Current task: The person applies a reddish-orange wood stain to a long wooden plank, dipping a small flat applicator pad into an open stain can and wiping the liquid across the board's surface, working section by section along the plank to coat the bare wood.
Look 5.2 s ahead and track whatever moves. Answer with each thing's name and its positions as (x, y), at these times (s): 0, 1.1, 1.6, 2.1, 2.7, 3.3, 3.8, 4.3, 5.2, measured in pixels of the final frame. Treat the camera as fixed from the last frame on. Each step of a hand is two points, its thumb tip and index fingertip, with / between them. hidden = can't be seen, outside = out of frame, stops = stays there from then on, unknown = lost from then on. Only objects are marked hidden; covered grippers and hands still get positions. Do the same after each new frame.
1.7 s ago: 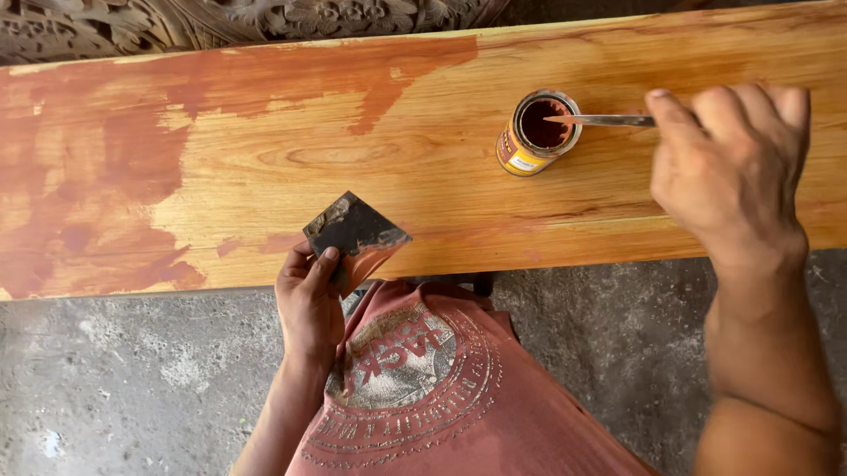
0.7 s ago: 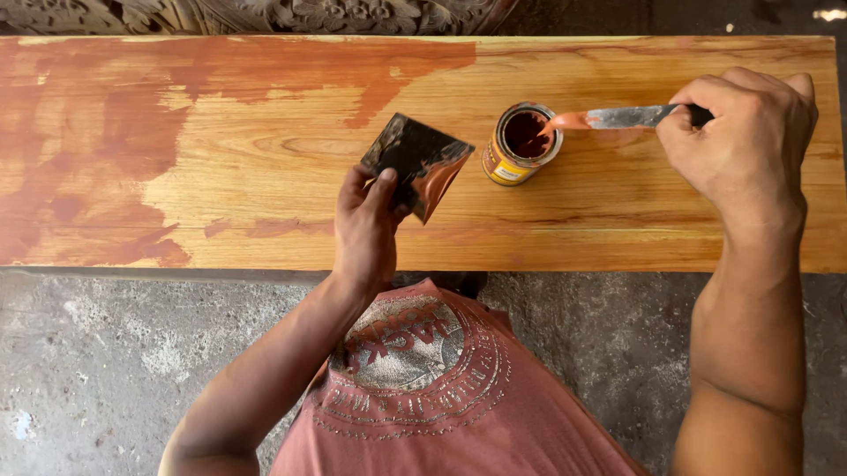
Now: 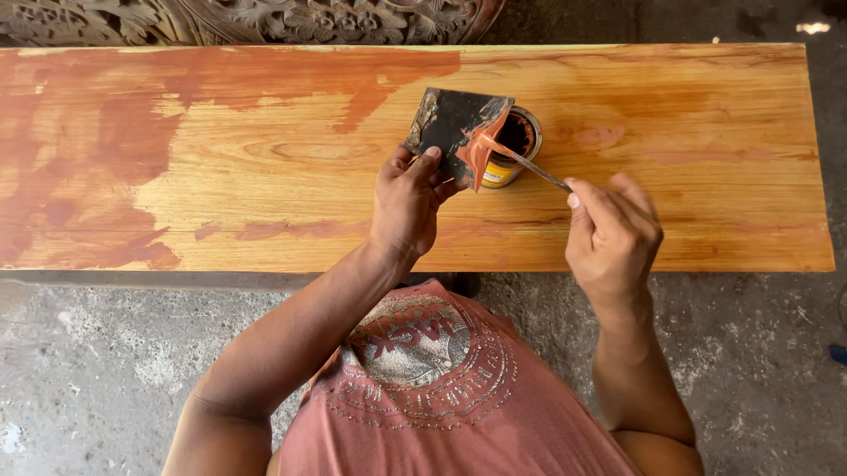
flat dark metal applicator scraper: (461, 134) (369, 189) (357, 218) (351, 248) (259, 181) (265, 150) (242, 272) (215, 264) (277, 267)
yellow-labeled open stain can: (510, 148) (500, 149) (554, 132) (526, 149) stops
narrow metal knife with dark handle: (536, 168) (510, 129) (576, 98) hidden hidden hidden hidden hidden hidden
left hand: (433, 147)/(437, 143) (340, 202)/(342, 204) (324, 227)/(333, 229) (335, 251)/(346, 253) (114, 239)/(74, 221) (142, 229)/(103, 213) (143, 230)/(108, 213) (142, 231)/(107, 214) (134, 231)/(100, 212)
right hand: (573, 189)/(568, 179) (504, 164)/(520, 111) (536, 146)/(586, 74) (341, 267)/(323, 203) (263, 192)/(258, 182) (278, 156)/(264, 154) (254, 274)/(240, 271) (225, 266)/(202, 265) (251, 138)/(246, 137)

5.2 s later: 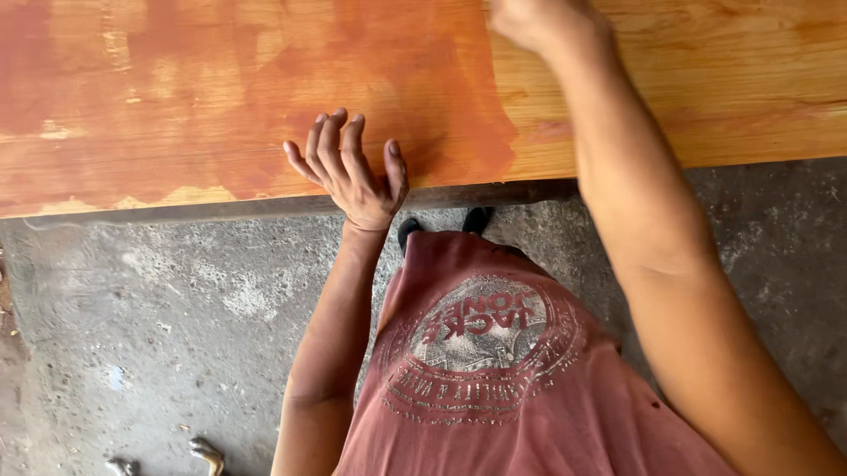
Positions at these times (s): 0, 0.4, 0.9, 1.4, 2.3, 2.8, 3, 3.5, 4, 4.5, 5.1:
flat dark metal applicator scraper: (546, 168) (572, 167) (601, 167) (563, 173) (558, 18) (556, 82) (533, 48) (512, 79) (513, 1) (479, 48) (442, 98)
right hand: (483, 7)/(470, 7) (583, 173)/(554, 176) (618, 183)/(599, 179) (566, 167)/(545, 167) (579, 37)/(559, 36) (574, 80)/(549, 76) (559, 64)/(546, 64) (540, 42)/(529, 47) (526, 35)/(508, 36) outside (484, 55)/(448, 66)

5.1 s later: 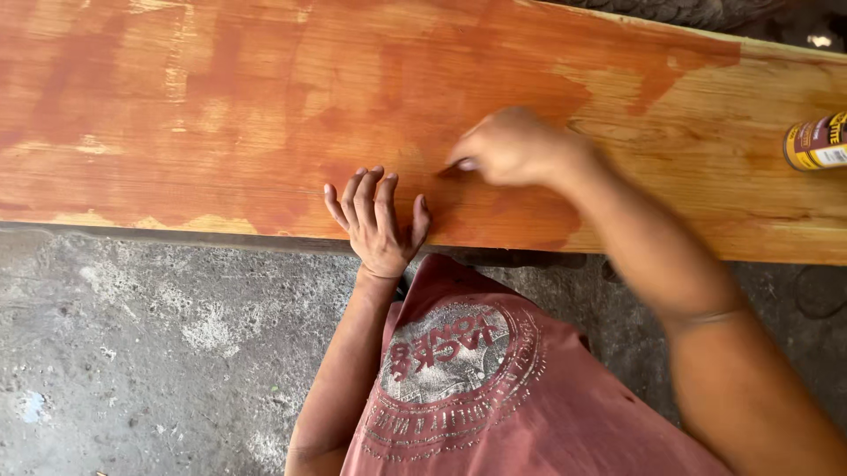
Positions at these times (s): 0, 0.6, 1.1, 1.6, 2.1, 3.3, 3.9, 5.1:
flat dark metal applicator scraper: (454, 169) (605, 19) (607, 23) (587, 138) (585, 227) (590, 241) hidden (546, 219)
right hand: (495, 141)/(462, 143) (617, 30)/(608, 18) (604, 43)/(597, 36) (596, 165)/(583, 153) (599, 245)/(581, 232) (609, 261)/(608, 243) (636, 176)/(639, 171) (565, 209)/(542, 198)

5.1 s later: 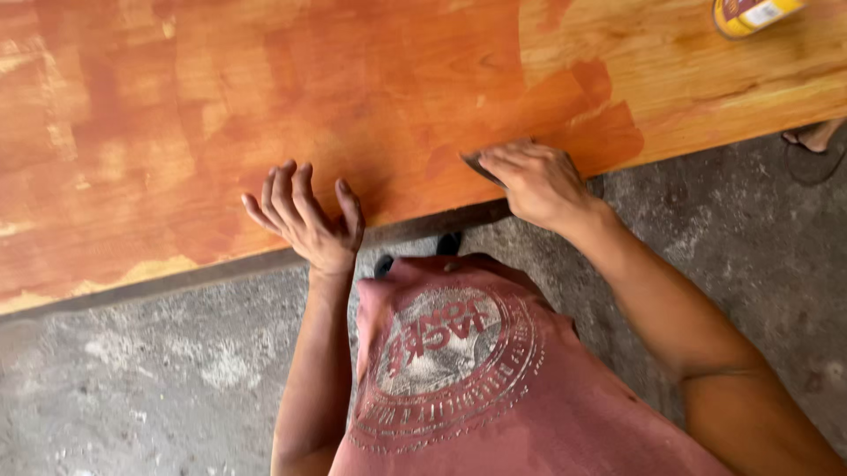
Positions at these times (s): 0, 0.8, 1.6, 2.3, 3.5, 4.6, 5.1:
flat dark metal applicator scraper: (488, 164) outside (548, 112) (507, 244) (443, 236) (440, 217) (474, 146)
yellow-labeled open stain can: (754, 12) (754, 12) (754, 12) hidden outside (550, 114) (550, 114)
narrow metal knife with dark handle: outside outside outside hidden outside (626, 54) (587, 62)
left hand: (336, 179)/(304, 165) (334, 180)/(298, 167) (336, 181)/(298, 169) (517, 264)/(512, 223) (430, 260)/(435, 268) (430, 246)/(433, 253) (464, 180)/(463, 166)
right hand: (504, 148)/(479, 144) outside (566, 110)/(543, 98) (522, 241)/(520, 242) (702, 5)/outside (664, 56)/(643, 45) (635, 40)/(632, 35)

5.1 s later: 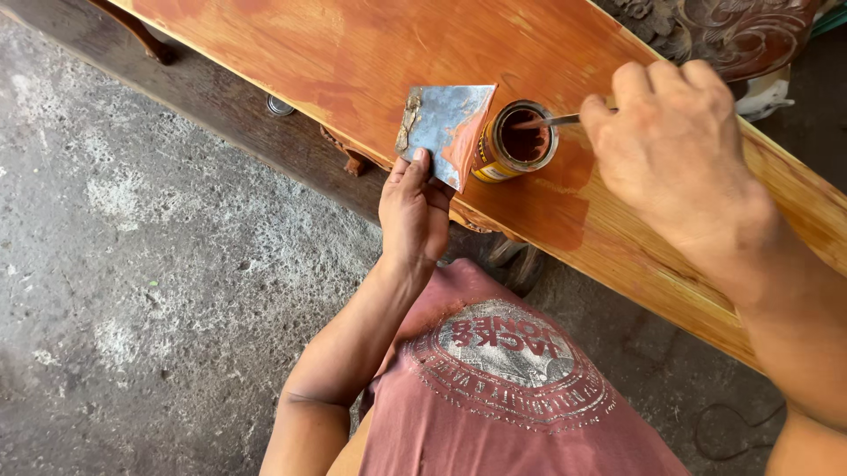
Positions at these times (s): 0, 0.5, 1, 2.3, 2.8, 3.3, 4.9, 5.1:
flat dark metal applicator scraper: (445, 132) (465, 126) (479, 115) (329, 164) (368, 202) (475, 211) (619, 105) (590, 229)
yellow-labeled open stain can: (512, 141) (512, 141) (512, 141) (512, 141) (493, 47) (477, 35) (477, 35) hidden
narrow metal knife with dark handle: (566, 119) (605, 131) (641, 142) (530, 138) (520, 11) (592, 14) hidden hidden
left hand: (417, 152)/(425, 141) (440, 147)/(446, 142) (457, 134)/(465, 128) (317, 195)/(314, 196) (331, 214)/(333, 230) (446, 208)/(452, 220) (490, 150)/(476, 119) (492, 135)/(469, 104)
right hand: (606, 116)/(608, 113) (540, 149)/(551, 149) (686, 150)/(698, 150) (532, 164)/(544, 130) (484, 56)/(516, 19) (510, 163)/(560, 76) (609, 130)/(604, 125) (608, 226)/(588, 220)

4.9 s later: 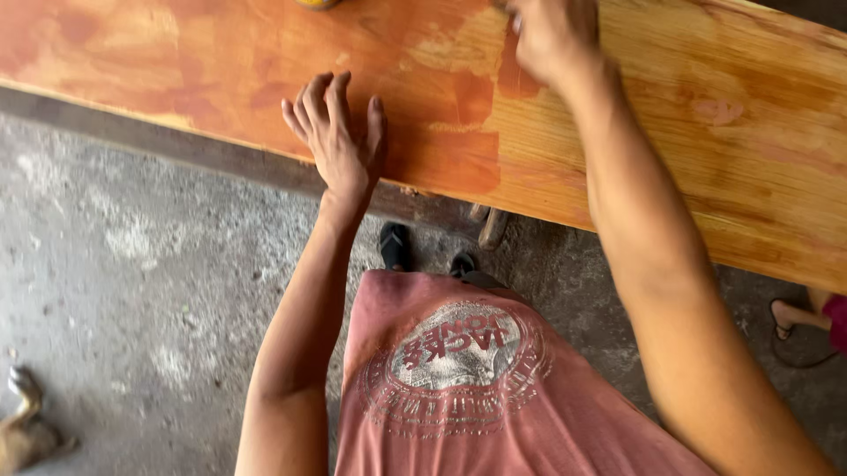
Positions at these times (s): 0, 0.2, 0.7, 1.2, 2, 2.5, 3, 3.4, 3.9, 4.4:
flat dark metal applicator scraper: (510, 11) (511, 156) (505, 180) (498, 190) (539, 96) (477, 94) (451, 97) (439, 112) (536, 107) (537, 50)
left hand: (374, 103)/(345, 75) (373, 87)/(337, 62) (376, 89)/(336, 61) (385, 85)/(337, 54) (382, 83)/(339, 58) (386, 91)/(342, 68) (387, 90)/(344, 66) (385, 88)/(334, 60) (386, 91)/(336, 63) (384, 92)/(337, 67)
right hand: (507, 42)/(503, 38) (528, 147)/(507, 147) (517, 178)/(499, 170) (519, 187)/(503, 185) (557, 106)/(543, 103) (489, 77)/(472, 78) (475, 65)/(466, 73) (471, 92)/(452, 90) (555, 86)/(529, 90) (575, 61)/(543, 62)

